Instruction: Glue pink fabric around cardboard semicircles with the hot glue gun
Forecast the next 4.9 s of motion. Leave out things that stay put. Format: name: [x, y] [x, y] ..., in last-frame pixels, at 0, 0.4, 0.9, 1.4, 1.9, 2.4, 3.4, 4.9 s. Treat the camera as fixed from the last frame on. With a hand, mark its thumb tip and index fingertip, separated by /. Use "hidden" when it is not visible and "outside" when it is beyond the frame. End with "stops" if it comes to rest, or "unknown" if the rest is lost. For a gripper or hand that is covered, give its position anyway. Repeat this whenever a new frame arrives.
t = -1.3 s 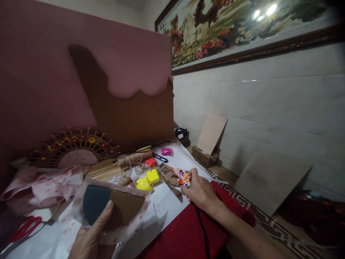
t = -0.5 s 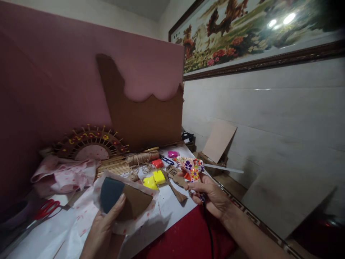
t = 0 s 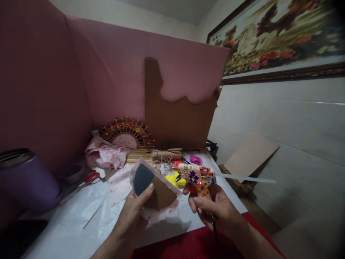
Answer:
cardboard semicircle with pink fabric: [154, 189] [156, 191] [163, 200] [155, 190] [153, 189] stops
floral hot glue gun: [198, 178] [199, 189] [196, 195] [202, 204] [198, 214] [198, 213] [198, 214] hidden
left hand: [156, 183]/[154, 175] [158, 187]/[160, 180] [166, 195]/[169, 189] [158, 185]/[159, 177] [156, 184]/[155, 174] [157, 185]/[156, 175] [157, 184]/[154, 173] [155, 182]/[153, 175]
right hand: [194, 198]/[187, 194] [194, 202]/[189, 226] [185, 204]/[191, 232] [191, 215]/[190, 220] [191, 230]/[183, 216] [188, 223]/[184, 211] [191, 223]/[182, 210] unknown

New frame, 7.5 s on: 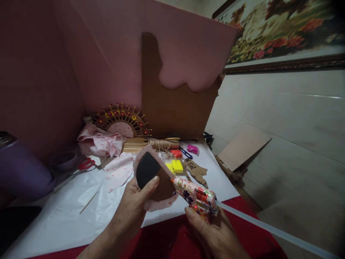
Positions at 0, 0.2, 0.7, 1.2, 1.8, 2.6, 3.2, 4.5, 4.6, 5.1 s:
left hand: [160, 176]/[161, 167] [161, 177]/[162, 169] [160, 175]/[160, 167] [158, 174]/[156, 161] [159, 174]/[157, 160] [159, 173]/[161, 165] [163, 178]/[164, 170] [161, 177]/[161, 167] [161, 176]/[161, 168] [162, 175]/[163, 165]
right hand: [187, 205]/[182, 189] [187, 203]/[182, 188] [189, 205]/[183, 191] [190, 206]/[183, 194] [189, 205]/[182, 193] [190, 206]/[182, 193] [189, 204]/[182, 191] [190, 208]/[182, 195] [190, 206]/[182, 195] [193, 203]/[187, 198]

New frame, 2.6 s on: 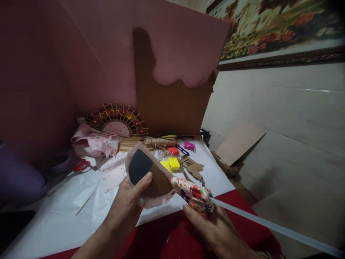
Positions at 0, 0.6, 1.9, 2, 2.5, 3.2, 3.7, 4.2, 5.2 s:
cardboard semicircle with pink fabric: [149, 175] [153, 178] [151, 176] [151, 176] [152, 178] [143, 170] [142, 171] [148, 174] [148, 176]
floral hot glue gun: [193, 194] [190, 191] [191, 192] [192, 193] [196, 190] [213, 172] [197, 174] [198, 171] [198, 171]
left hand: [154, 171]/[155, 163] [157, 176]/[160, 168] [156, 175]/[156, 165] [156, 175]/[156, 166] [156, 173]/[159, 163] [150, 168]/[148, 162] [149, 168]/[147, 159] [150, 169]/[150, 158] [149, 171]/[150, 157]
right hand: [185, 202]/[177, 190] [184, 201]/[178, 188] [185, 204]/[177, 192] [185, 202]/[178, 192] [187, 199]/[182, 195] [212, 180]/[210, 185] [201, 182]/[199, 177] [199, 172]/[190, 169] [180, 182]/[168, 181]

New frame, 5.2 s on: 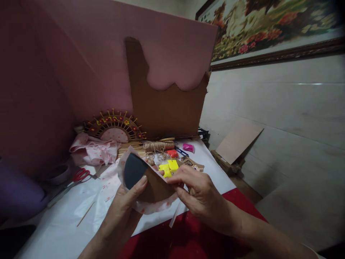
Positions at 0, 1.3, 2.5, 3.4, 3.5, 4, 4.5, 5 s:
cardboard semicircle with pink fabric: [147, 181] [148, 182] [152, 188] [155, 189] [156, 190] [158, 191] [156, 188] [152, 184]
floral hot glue gun: [196, 169] [196, 169] [196, 169] [196, 169] [196, 169] [198, 174] [199, 176] [220, 171]
left hand: [147, 176]/[148, 163] [153, 177]/[155, 170] [157, 181]/[159, 173] [160, 183]/[162, 176] [162, 185]/[163, 176] [162, 185]/[162, 178] [163, 182]/[160, 178] [156, 179]/[155, 174]
right hand: [178, 185]/[167, 185] [169, 184]/[172, 188] [169, 178]/[168, 184] [166, 176]/[168, 181] [164, 173]/[165, 174] [175, 161]/[174, 163] [199, 187]/[199, 178] [213, 180]/[211, 184]

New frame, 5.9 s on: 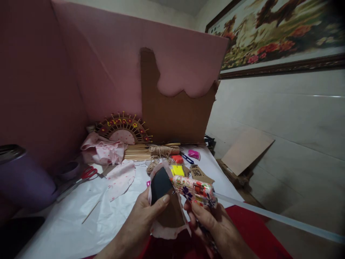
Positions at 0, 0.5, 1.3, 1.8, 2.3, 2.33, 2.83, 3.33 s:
floral hot glue gun: [197, 193] [197, 194] [198, 193] [198, 198] [198, 197] [198, 197] [199, 199] [198, 200]
left hand: [173, 196]/[177, 188] [172, 195]/[176, 186] [172, 194]/[176, 184] [172, 194]/[175, 182] [172, 194]/[174, 182] [172, 194]/[174, 182] [171, 192]/[173, 180] [170, 191]/[176, 187]
right hand: [193, 199]/[194, 226] [193, 203]/[196, 228] [194, 202]/[199, 232] [194, 208]/[193, 216] [193, 204]/[195, 219] [193, 203]/[194, 218] [193, 208]/[192, 217] [194, 208]/[193, 219]

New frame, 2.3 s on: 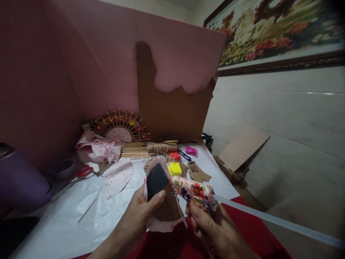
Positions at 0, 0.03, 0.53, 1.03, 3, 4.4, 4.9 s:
cardboard semicircle with pink fabric: [163, 195] [163, 195] [162, 193] [162, 193] [159, 189] stops
left hand: [168, 191]/[171, 179] [168, 191]/[171, 179] [167, 188]/[170, 177] [167, 188]/[172, 184] [163, 184]/[163, 175] stops

